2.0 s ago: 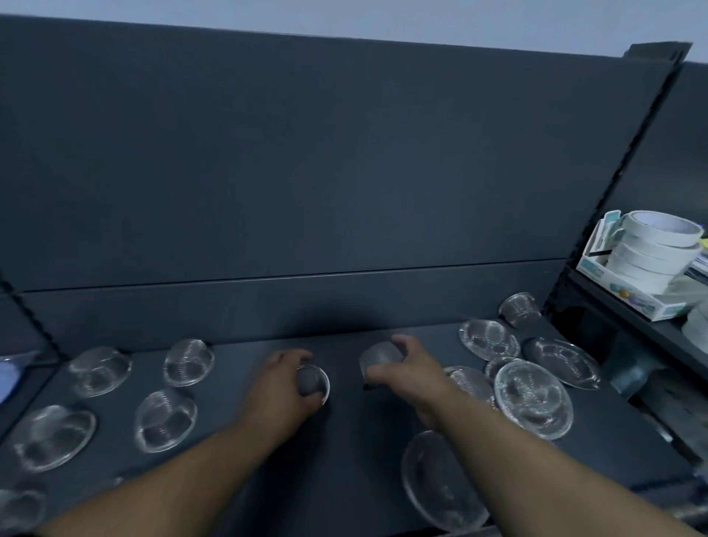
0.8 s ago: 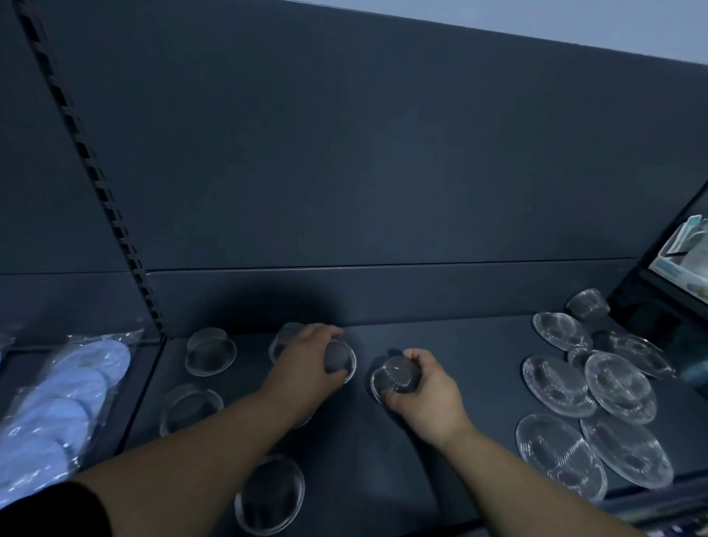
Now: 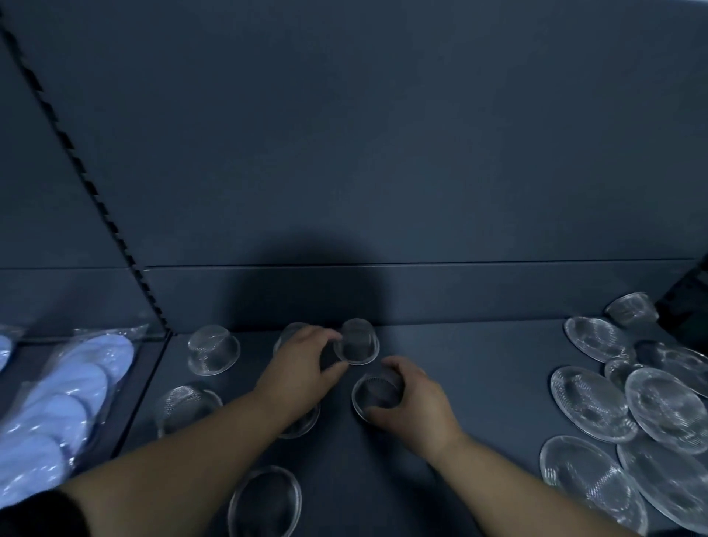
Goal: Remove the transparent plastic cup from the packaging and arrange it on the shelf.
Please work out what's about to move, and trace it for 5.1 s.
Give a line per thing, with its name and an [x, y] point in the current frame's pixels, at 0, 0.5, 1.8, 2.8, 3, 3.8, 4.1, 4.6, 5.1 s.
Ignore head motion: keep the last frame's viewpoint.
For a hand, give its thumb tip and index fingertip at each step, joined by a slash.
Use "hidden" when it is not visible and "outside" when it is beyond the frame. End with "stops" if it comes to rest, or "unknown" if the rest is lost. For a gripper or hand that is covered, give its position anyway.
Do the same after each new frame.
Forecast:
small clear mesh cup: [376, 394] [358, 409] [364, 407] stops
medium clear mesh cup: [300, 421] [295, 417] hidden hidden hidden hidden [285, 411] stops
small clear mesh cup: [632, 310] [632, 310] [632, 310] [643, 303] [646, 301] [602, 312] [510, 340] [411, 433] [385, 496]
wide-rimmed clear mesh dish: [669, 410] [669, 410] [651, 405] [702, 374] [693, 372] [654, 357] [570, 354] [466, 404] [447, 460]
left hand: [347, 363]/[344, 333] [310, 424]/[315, 375] [635, 436]/[615, 377] [645, 325]/[668, 305] [650, 320]/[676, 310] [608, 333]/[612, 296] [532, 357]/[511, 312] [435, 458]/[409, 394] [401, 519]/[388, 440]
right hand: [368, 410]/[380, 362] [350, 429]/[364, 372] [660, 399]/[669, 358] outside outside [679, 368]/[685, 333] [590, 368]/[590, 328] [471, 430]/[480, 372] [447, 488]/[454, 423]

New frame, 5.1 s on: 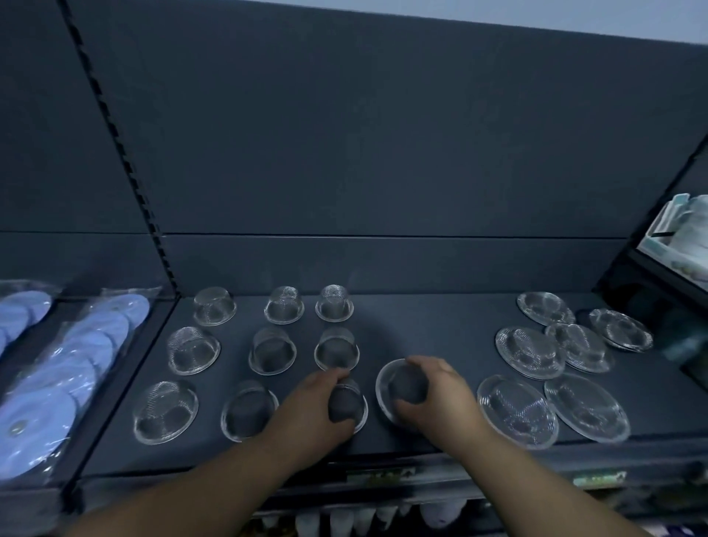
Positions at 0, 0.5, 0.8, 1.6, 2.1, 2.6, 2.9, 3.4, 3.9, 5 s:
wide-rimmed clear mesh dish: [403, 391] [408, 406] [418, 415] [432, 407] stops
wide-rimmed clear mesh dish: [518, 411] [518, 411] [518, 411] [522, 411] [520, 401] [455, 351] [412, 344] [407, 350] [405, 355] [389, 350]
wide-rimmed clear mesh dish: [586, 407] [586, 407] [586, 407] [572, 405] [583, 405] [534, 384] [485, 338] [422, 304] [396, 309] [402, 309]
left hand: [356, 419]/[351, 365] [354, 418]/[351, 367] [381, 410]/[370, 350] [554, 434]/[533, 373] [551, 415]/[528, 366] [483, 365]/[453, 321] [433, 353]/[408, 315] [422, 354]/[403, 316] [415, 349]/[400, 315] [541, 359]/[520, 312]
right hand: [394, 398]/[406, 356] [400, 409]/[409, 370] [414, 414]/[429, 371] [580, 423]/[576, 380] [599, 411]/[583, 376] [548, 400]/[535, 358] [491, 349]/[489, 312] [424, 309]/[426, 286] [396, 312]/[398, 289] [570, 339]/[570, 319]

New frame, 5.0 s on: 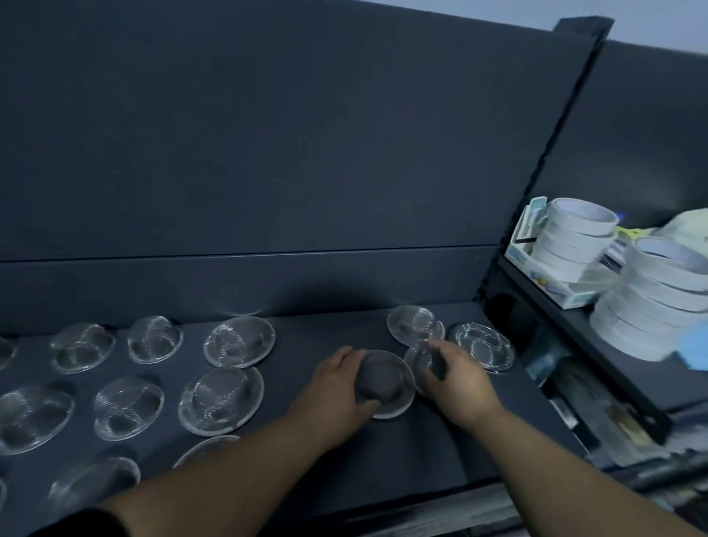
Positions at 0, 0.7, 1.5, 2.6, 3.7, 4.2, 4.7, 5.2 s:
wide-rimmed clear mesh dish: [383, 383] [351, 381] [328, 377] [339, 377] [319, 328] [331, 334] [321, 334] [321, 334]
wide-rimmed clear mesh dish: [425, 367] [417, 398] [341, 445] [342, 460] stops
wide-rimmed clear mesh dish: hidden hidden hidden hidden [318, 383] [326, 388] [333, 385] [320, 385]
left hand: [379, 398]/[365, 340] [356, 396]/[344, 352] [307, 444]/[340, 397] [342, 390]/[334, 344] [323, 335]/[306, 299] [334, 337]/[325, 315] [341, 391]/[321, 353] [397, 383]/[378, 348]
right hand: [420, 368]/[427, 342] [416, 410]/[423, 370] [334, 472]/[337, 398] [386, 411]/[387, 382] [336, 384]/[333, 351] [370, 388]/[367, 365] [356, 428]/[353, 398] [465, 375]/[469, 344]

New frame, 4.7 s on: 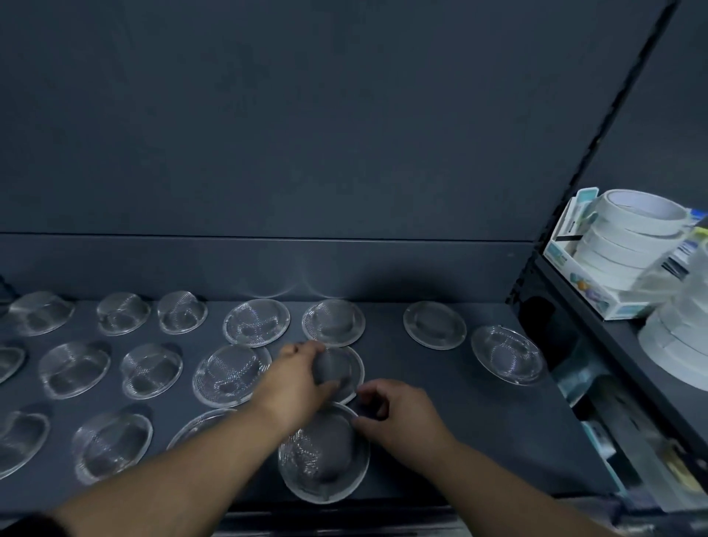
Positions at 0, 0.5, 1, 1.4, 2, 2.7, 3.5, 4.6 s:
wide-rimmed clear mesh dish: [323, 454] [323, 454] [323, 454] [323, 454] [323, 454] [323, 454] [323, 454] [363, 452]
wide-rimmed clear mesh dish: [507, 354] [505, 348] [477, 345] [440, 363] [411, 334] [411, 343] [437, 426] [427, 440]
wide-rimmed clear mesh dish: [435, 324] [435, 324] [435, 324] [435, 324] [438, 324] [448, 323] [433, 341] [416, 362]
left hand: [341, 381]/[326, 340] [399, 380]/[384, 341] [463, 394]/[448, 338] [452, 384]/[428, 324] [423, 352]/[391, 310] [419, 359]/[390, 314] [448, 444]/[427, 377] [384, 436]/[355, 375]
right hand: [351, 419]/[352, 389] [478, 380]/[487, 347] [507, 348]/[500, 334] [462, 357]/[456, 344] [447, 307]/[448, 300] [440, 331]/[452, 310] [427, 348]/[436, 321] [409, 430]/[413, 395]

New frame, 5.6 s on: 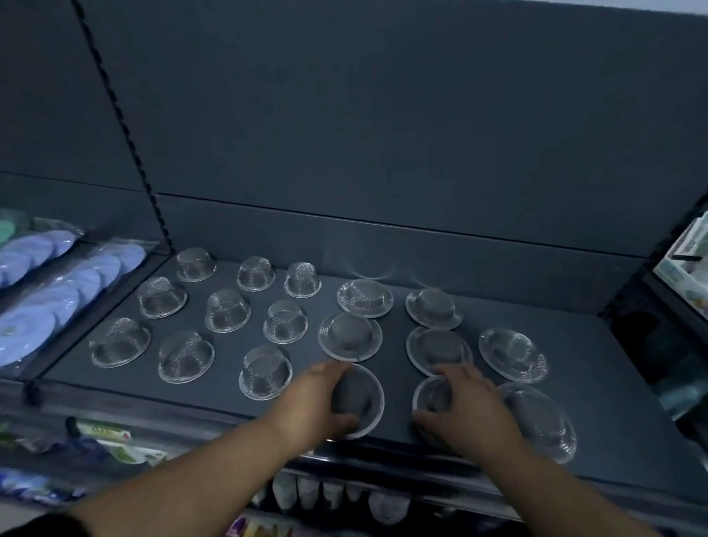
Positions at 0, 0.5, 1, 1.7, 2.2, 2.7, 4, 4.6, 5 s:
wide-rimmed clear mesh dish: [353, 400] [353, 401] [334, 395] stops
wide-rimmed clear mesh dish: [439, 410] [419, 413] [422, 413] [437, 407] stops
wide-rimmed clear mesh dish: [537, 422] [537, 422] [537, 422] [537, 422] [540, 425] [523, 435] stops
wide-rimmed clear mesh dish: [512, 354] [512, 354] [503, 347] [488, 307] [478, 315] [484, 313] [488, 318] stops
wide-rimmed clear mesh dish: hidden hidden hidden [515, 355] [515, 355] [515, 355] [510, 363] [528, 362] [535, 363]
left hand: [360, 419]/[356, 358] [358, 416]/[359, 356] [419, 418]/[420, 362] [510, 397]/[494, 373] [549, 439]/[548, 381] [527, 389]/[511, 358] [492, 373]/[495, 342] [503, 376]/[502, 350] [551, 433]/[518, 385]
right hand: [413, 410]/[430, 365] [414, 384]/[432, 354] [487, 329]/[511, 317] [482, 297]/[494, 283] [477, 312]/[483, 290] [504, 304]/[512, 299] [523, 382]/[526, 352] [542, 379]/[537, 354] [546, 388]/[544, 369]

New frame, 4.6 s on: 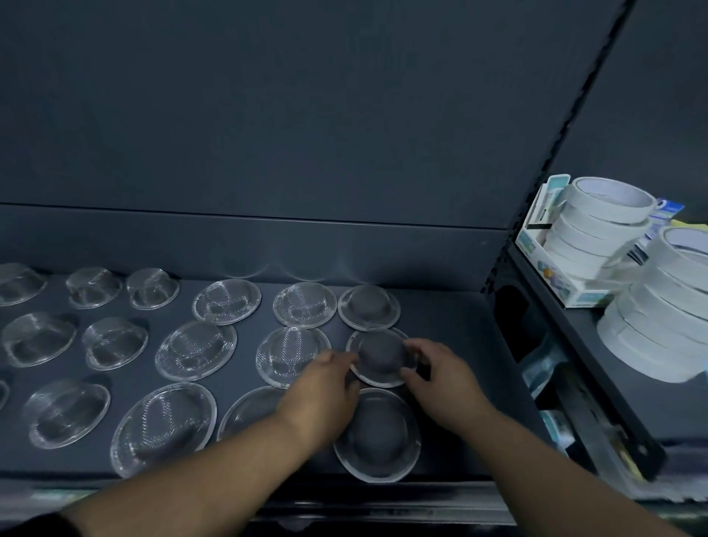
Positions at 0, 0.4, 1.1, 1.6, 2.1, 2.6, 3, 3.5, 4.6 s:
wide-rimmed clear mesh dish: [164, 428] [164, 428] [164, 428] [164, 428] [164, 428] [164, 428] [164, 428] [164, 428] [183, 429]
wide-rimmed clear mesh dish: [253, 416] [253, 416] [253, 416] [253, 416] [253, 416] [253, 416] [269, 433] [282, 432] [290, 435]
wide-rimmed clear mesh dish: [293, 355] [293, 355] [293, 355] [310, 351] [309, 353] [300, 355] [283, 355] [284, 356] [305, 353]
wide-rimmed clear mesh dish: [377, 435] [389, 434] [399, 439] [382, 431] stops
left hand: [356, 374]/[362, 345] [396, 433]/[375, 381] [406, 441]/[385, 394] [322, 350]/[311, 318] [316, 349]/[312, 317] [290, 354]/[279, 322] [275, 450]/[271, 391] [285, 446]/[283, 383] [164, 455]/[186, 383]
right hand: [403, 371]/[401, 343] [403, 381]/[403, 360] [373, 374]/[375, 334] [365, 312]/[367, 288] [372, 315]/[375, 290] [344, 321]/[347, 300] [282, 363]/[286, 329] [283, 370]/[285, 330] [186, 364]/[199, 324]

